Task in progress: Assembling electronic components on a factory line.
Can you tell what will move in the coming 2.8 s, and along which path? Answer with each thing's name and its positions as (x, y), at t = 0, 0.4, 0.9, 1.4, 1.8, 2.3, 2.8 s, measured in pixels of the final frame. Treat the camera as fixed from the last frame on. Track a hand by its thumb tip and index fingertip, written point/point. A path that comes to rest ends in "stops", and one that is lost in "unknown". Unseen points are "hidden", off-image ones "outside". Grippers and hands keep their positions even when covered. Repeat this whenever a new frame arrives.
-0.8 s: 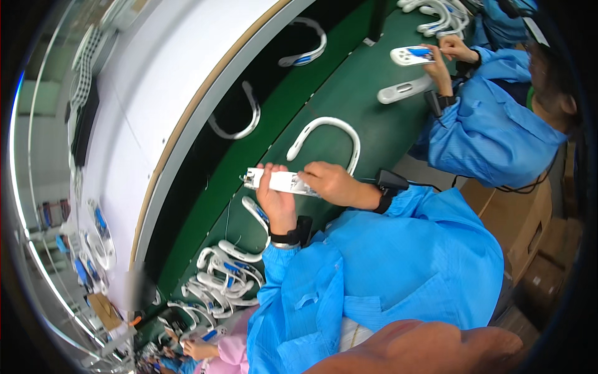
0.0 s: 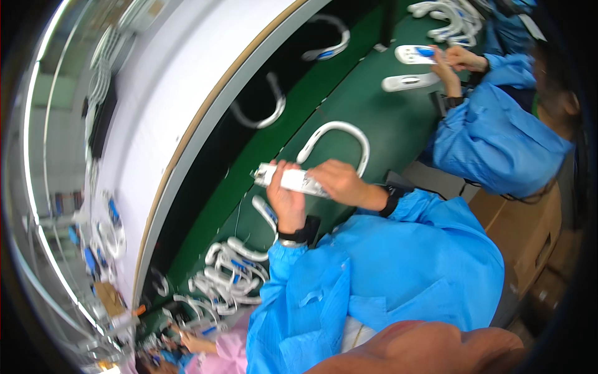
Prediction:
white neckband housing with blue battery and circuit board: (294, 180) (295, 179) (296, 182) (294, 183) (299, 184) (296, 183) (248, 184)
left hand: (280, 167)/(275, 163) (281, 166)/(277, 162) (284, 169)/(281, 162) (285, 171)/(279, 163) (285, 172)/(280, 163) (288, 173)/(280, 163) (307, 182)/(291, 172)
right hand: (322, 184)/(314, 176) (322, 177)/(316, 167) (322, 180)/(316, 174) (320, 181)/(313, 168) (321, 186)/(312, 168) (323, 179)/(319, 161) (324, 174)/(316, 153)

